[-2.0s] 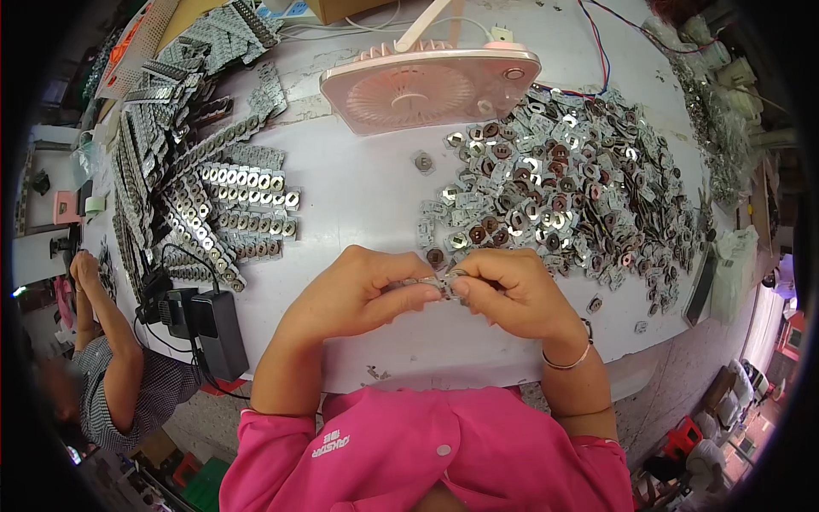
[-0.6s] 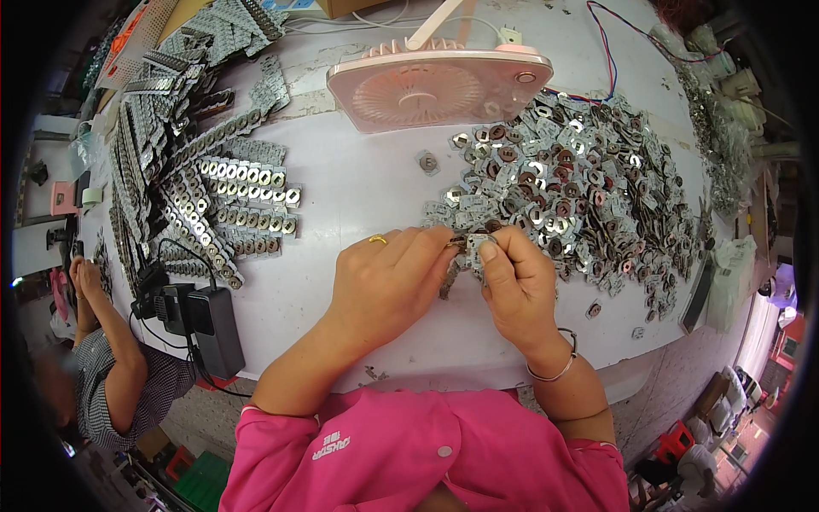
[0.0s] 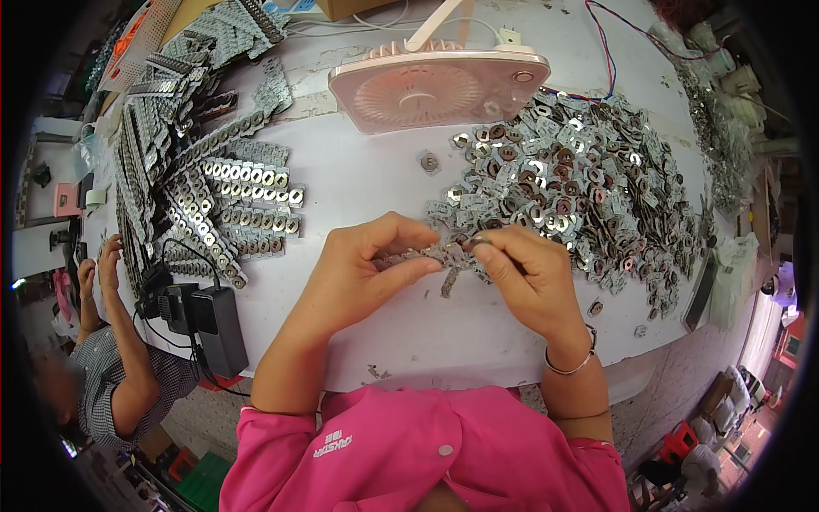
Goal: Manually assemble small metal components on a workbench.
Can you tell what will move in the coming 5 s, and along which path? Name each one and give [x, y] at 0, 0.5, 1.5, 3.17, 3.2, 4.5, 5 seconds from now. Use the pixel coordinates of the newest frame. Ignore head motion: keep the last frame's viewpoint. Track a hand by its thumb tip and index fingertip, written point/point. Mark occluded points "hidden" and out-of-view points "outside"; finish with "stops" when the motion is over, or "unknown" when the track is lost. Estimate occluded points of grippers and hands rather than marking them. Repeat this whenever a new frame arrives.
short metal strip of stamped parts: [420, 255] [419, 278] [465, 244] stops
left hand: [429, 266]/[433, 239] [426, 292]/[426, 273] [444, 261]/[457, 247] [439, 249]/[446, 239] [439, 249]/[446, 238] [447, 263]/[444, 248] [444, 259]/[446, 243]
right hand: [480, 252]/[482, 242] [467, 288]/[469, 296] [487, 241]/[482, 258] [482, 245]/[480, 266] stops

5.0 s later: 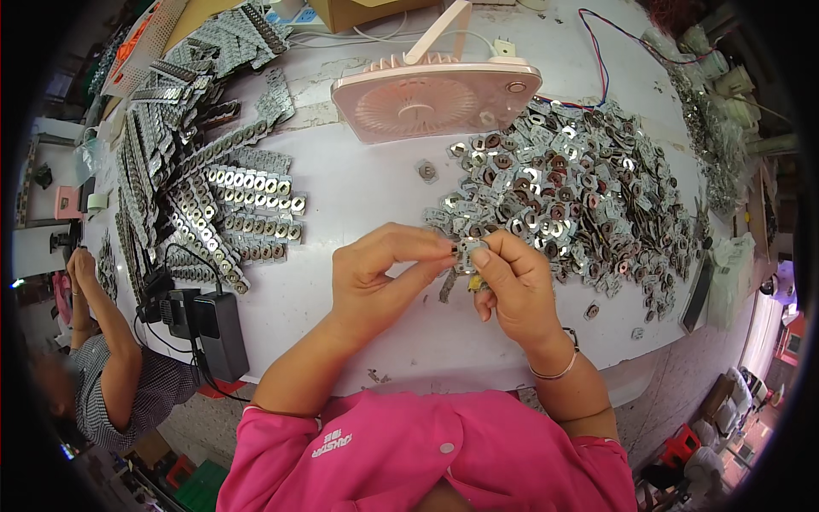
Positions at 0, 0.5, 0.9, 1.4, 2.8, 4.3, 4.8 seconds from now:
short metal strip of stamped parts: [459, 250] [441, 241] [437, 256] [439, 267] [467, 250] [459, 247] [460, 249]
left hand: [442, 264]/[444, 248] [439, 248]/[440, 228] [430, 264]/[424, 248] [434, 275]/[428, 258] [444, 264]/[455, 250] [437, 255]/[444, 239] [437, 255]/[443, 240]
right hand: [476, 250]/[474, 266] [477, 252]/[479, 249] [475, 266]/[466, 261] [463, 279]/[460, 283] [483, 247]/[479, 264] [475, 250]/[472, 270] [475, 251]/[476, 268]

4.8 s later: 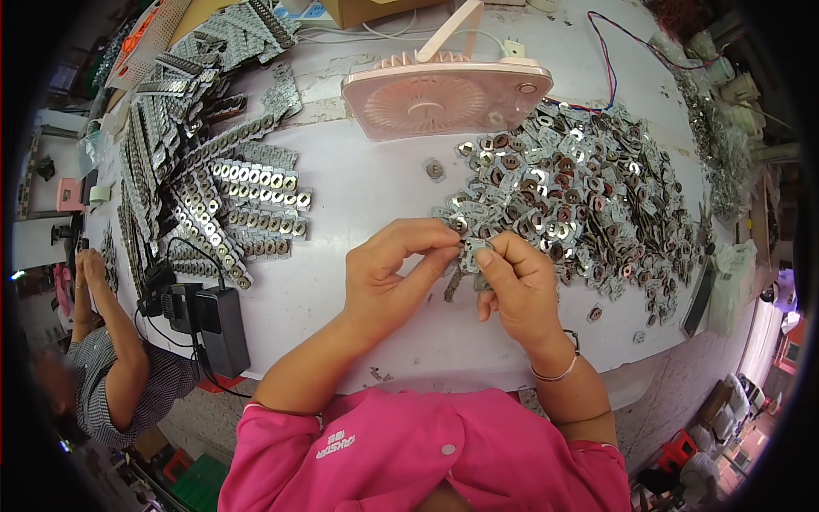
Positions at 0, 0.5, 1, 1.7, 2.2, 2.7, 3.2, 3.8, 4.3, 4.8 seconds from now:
short metal strip of stamped parts: [466, 248] [458, 246] [462, 274] [481, 248] [504, 238] hidden hidden hidden hidden hidden
long metal strip of stamped parts: [255, 175] [255, 175] [255, 175] [255, 175] [255, 175] [255, 175] [246, 164] [196, 171] [453, 244] [446, 274]
left hand: [442, 255]/[449, 239] [449, 255]/[453, 235] [447, 272]/[463, 259] [461, 263]/[466, 245] [483, 264]/[490, 233] [372, 210]/[382, 183] [265, 179]/[261, 144] [193, 166]/[198, 116] [453, 262]/[455, 241] [443, 288]/[441, 276]
right hand: [481, 251]/[481, 268] [481, 253]/[481, 248] [469, 273]/[464, 286] [490, 242]/[479, 254] [513, 241]/[508, 263] [555, 218]/[562, 237] [537, 229]/[528, 238] [536, 238]/[522, 245] [494, 245]/[493, 253] [476, 280]/[482, 283]

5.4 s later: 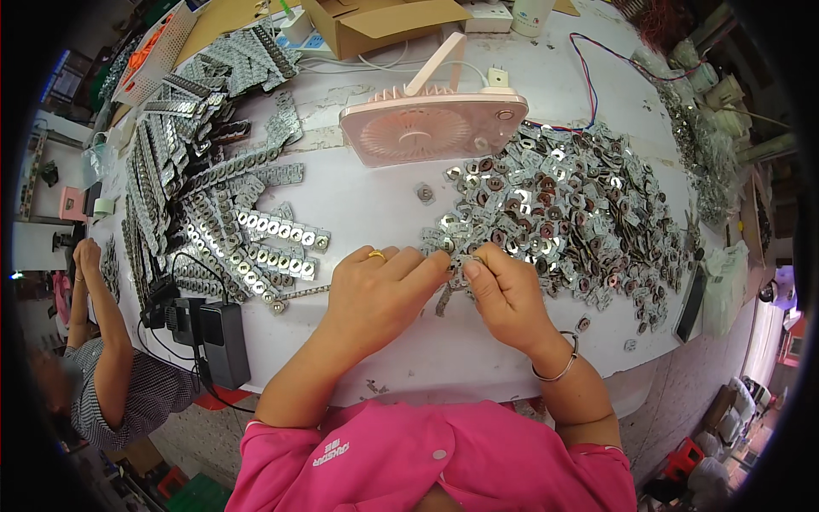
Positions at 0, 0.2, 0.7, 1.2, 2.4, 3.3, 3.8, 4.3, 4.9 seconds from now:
long metal strip of stamped parts: [365, 282] [368, 279] [371, 275] [367, 287] [372, 288] [419, 308] [374, 292] [381, 290] [382, 279]
left hand: [435, 277]/[437, 260] [438, 275]/[437, 260] [418, 274]/[437, 243] [428, 290]/[422, 280] [434, 278]/[446, 255] [424, 316]/[413, 317] [440, 297]/[439, 287] [438, 282]/[440, 266] [436, 275]/[437, 261]
right hand: [466, 267]/[471, 280] [472, 262]/[473, 281] [474, 261]/[477, 264] [465, 278]/[461, 273] [474, 253]/[473, 267] [453, 307]/[455, 315] [465, 271]/[457, 284] [470, 270]/[476, 277] [473, 265]/[472, 257]

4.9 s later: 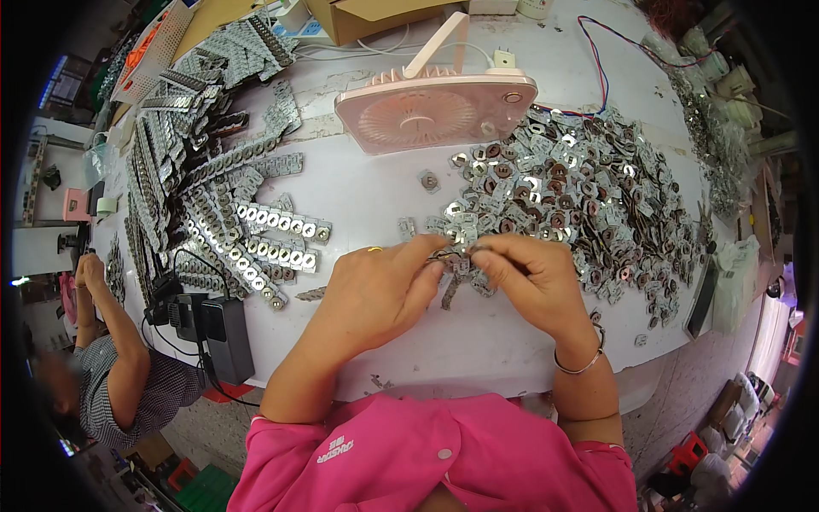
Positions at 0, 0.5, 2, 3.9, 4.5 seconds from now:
long metal strip of stamped parts: [384, 271] [404, 304] [429, 284] [430, 280] [414, 269]
left hand: [441, 267]/[442, 252] [440, 306]/[439, 309] [444, 301]/[448, 292] [446, 286]/[447, 275] [442, 271]/[450, 253]
right hand: [479, 256]/[479, 248] [469, 282]/[461, 296] [473, 273]/[466, 289] [467, 267]/[471, 280] [476, 259]/[482, 272]

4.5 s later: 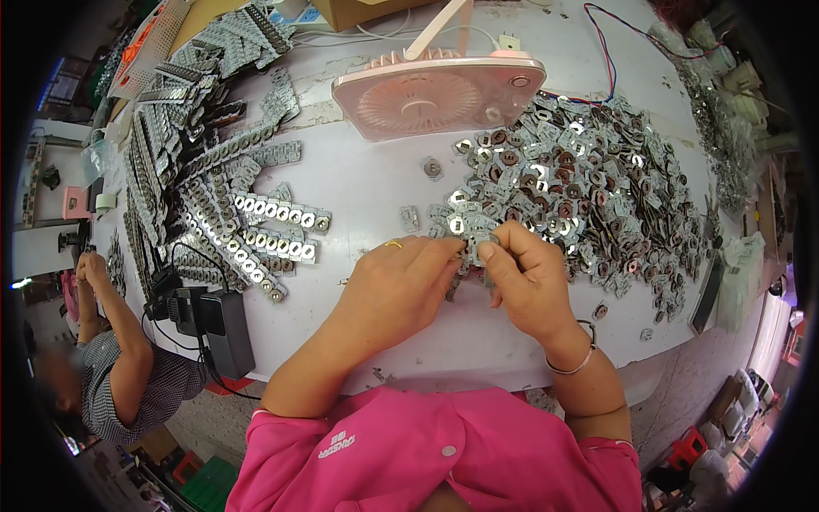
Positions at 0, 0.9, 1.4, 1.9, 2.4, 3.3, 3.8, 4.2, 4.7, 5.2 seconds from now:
long metal strip of stamped parts: [416, 260] [426, 249] [428, 288] [449, 254] [461, 240] [449, 260] [459, 240] [449, 229] [432, 281] [457, 238]
left hand: [445, 262]/[454, 243] [434, 262]/[441, 236] [433, 305]/[428, 306] [439, 264]/[446, 248] [444, 262]/[455, 238] [450, 274]/[449, 261] [444, 254]/[453, 235] [435, 258]/[449, 229] [441, 292]/[438, 292] [453, 255]/[446, 238]
right hand: [481, 249]/[487, 264] [490, 248]/[501, 248] [458, 290]/[464, 304] [474, 255]/[484, 260] [482, 241]/[485, 255] [478, 250]/[478, 267] [480, 244]/[480, 261] [502, 231]/[509, 235] [466, 282]/[472, 301] [484, 240]/[488, 256]

